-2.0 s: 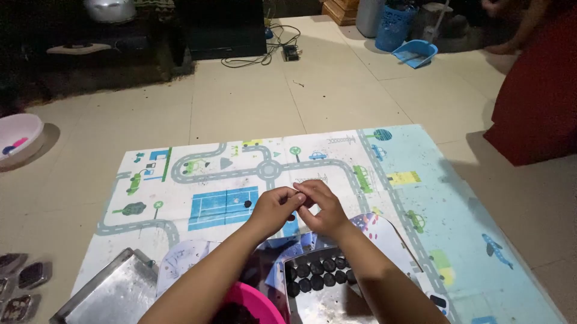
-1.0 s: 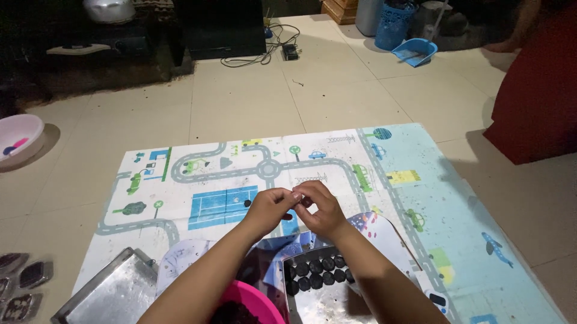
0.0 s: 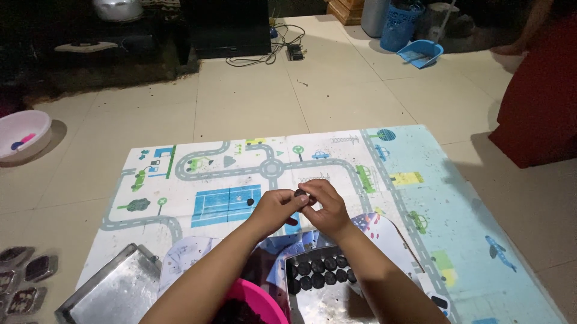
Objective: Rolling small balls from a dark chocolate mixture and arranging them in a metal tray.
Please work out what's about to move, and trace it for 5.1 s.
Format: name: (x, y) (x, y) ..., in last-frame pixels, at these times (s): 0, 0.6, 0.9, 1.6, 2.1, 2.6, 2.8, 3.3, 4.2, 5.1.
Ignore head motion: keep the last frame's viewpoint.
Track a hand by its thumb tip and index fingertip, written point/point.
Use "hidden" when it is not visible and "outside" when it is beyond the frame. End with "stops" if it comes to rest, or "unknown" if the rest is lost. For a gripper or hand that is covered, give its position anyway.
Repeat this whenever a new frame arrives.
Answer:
left hand: (305, 199)/(302, 209) (306, 196)/(304, 207) (304, 193)/(304, 205) (305, 204)/(305, 209) (304, 206)/(302, 206) (303, 201)/(301, 196) (301, 199)/(300, 198) (301, 195)/(303, 191) stops
right hand: (300, 197)/(299, 183) (305, 206)/(298, 183) (310, 198)/(298, 185) (309, 194)/(301, 194) (310, 191)/(302, 194) (310, 189)/(308, 199) (309, 189)/(305, 199) (310, 190)/(306, 201) (305, 196)/(299, 201) (305, 198)/(300, 197)

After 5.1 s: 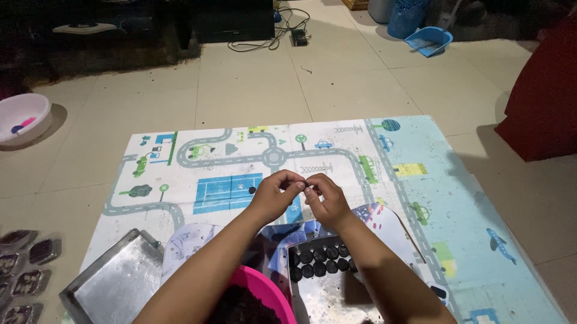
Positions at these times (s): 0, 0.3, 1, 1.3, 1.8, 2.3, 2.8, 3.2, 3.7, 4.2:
left hand: (300, 185)/(302, 181) (298, 180)/(303, 178) (299, 184)/(301, 181) (302, 186)/(304, 178) (300, 187)/(297, 174) (300, 187)/(301, 192) (306, 191)/(303, 195) (305, 189)/(304, 192) (302, 182)/(303, 184) (304, 185)/(304, 183)
right hand: (308, 187)/(303, 187) (309, 187)/(305, 184) (307, 187)/(304, 186) (306, 188)/(303, 187) (302, 192)/(302, 176) stops

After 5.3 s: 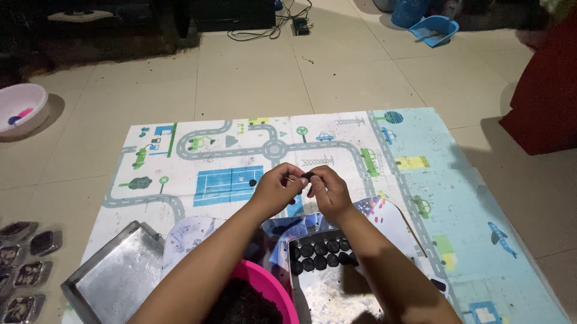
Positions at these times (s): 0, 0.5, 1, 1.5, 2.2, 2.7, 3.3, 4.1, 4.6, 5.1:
small dark chocolate ball: (307, 176) (308, 175) (305, 176) (307, 177) (306, 178) (306, 177) (306, 174) (304, 173) (308, 172) (339, 199)
left hand: (303, 183)/(302, 178) (302, 182)/(303, 181) (302, 183)/(299, 183) (303, 185)/(299, 185) (300, 181)/(301, 180) (302, 179)/(303, 177) (303, 180)/(304, 172) (299, 177)/(301, 169) (295, 168)/(298, 161) (279, 210)/(280, 192)
right hand: (315, 176)/(308, 178) (316, 177)/(308, 180) (313, 179)/(307, 180) (313, 178)/(306, 183) (309, 183)/(304, 184) (308, 184)/(304, 184) (314, 178)/(310, 176) (308, 182)/(307, 165) (308, 179)/(310, 160) (337, 209)/(343, 187)

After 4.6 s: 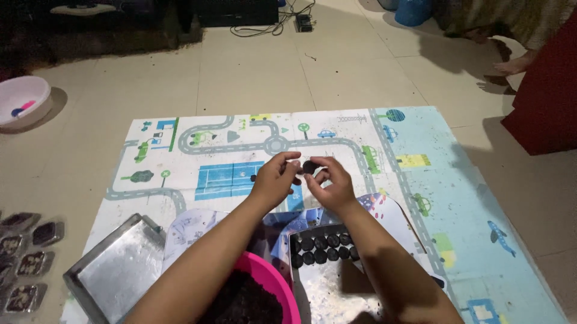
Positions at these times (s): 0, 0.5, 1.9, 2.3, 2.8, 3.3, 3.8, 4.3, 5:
small dark chocolate ball: (309, 167) (339, 195) (373, 273) stops
left hand: (296, 163)/(300, 157) (280, 205)/(282, 187) outside/(226, 309) outside outside outside outside outside outside
right hand: (309, 175)/(312, 156) (338, 204)/(344, 183) (380, 278)/(386, 255) (454, 284)/(468, 270) (510, 282)/(527, 273) (495, 291)/(513, 281) (443, 292)/(456, 277) (447, 298)/(460, 281) (412, 307)/(419, 288)

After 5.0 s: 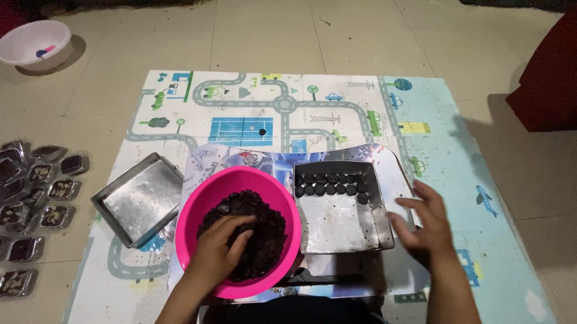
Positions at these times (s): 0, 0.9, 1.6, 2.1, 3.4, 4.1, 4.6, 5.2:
small lump of dark chocolate mixture: hidden (284, 204) (255, 224) (251, 235) (251, 234) (255, 232) hidden hidden
left hand: (248, 237)/(251, 220) (276, 207)/(285, 197) (246, 237)/(249, 214) (252, 244)/(253, 213) (255, 243)/(251, 207) (255, 243)/(254, 225) (256, 244)/(253, 243) (255, 241)/(254, 243)
right hand: (390, 218)/(397, 205) (287, 212)/(284, 201) (266, 232)/(264, 217) (260, 250)/(256, 233) (261, 249)/(255, 233) (264, 248)/(261, 230) (261, 245)/(253, 231) (261, 244)/(257, 232)

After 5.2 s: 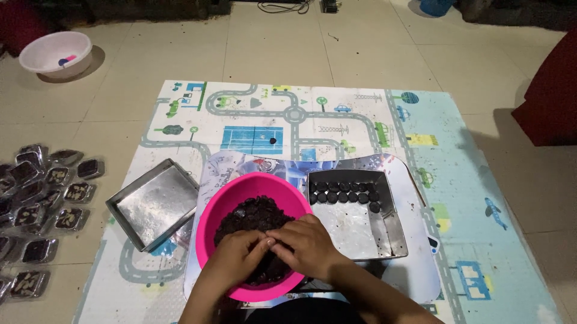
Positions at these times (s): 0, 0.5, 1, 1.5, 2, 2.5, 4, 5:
left hand: (268, 244)/(267, 247) (270, 249)/(263, 251) (269, 261)/(259, 265) (268, 246)/(264, 252) (269, 248)/(268, 254) (272, 251)/(267, 255) (272, 248)/(267, 259) (270, 245)/(265, 255)
right hand: (274, 247)/(270, 235) (274, 252)/(267, 231) (268, 259)/(268, 250) (275, 253)/(265, 228) (273, 254)/(267, 238) (276, 254)/(268, 237) (276, 252)/(271, 241) (275, 251)/(262, 230)

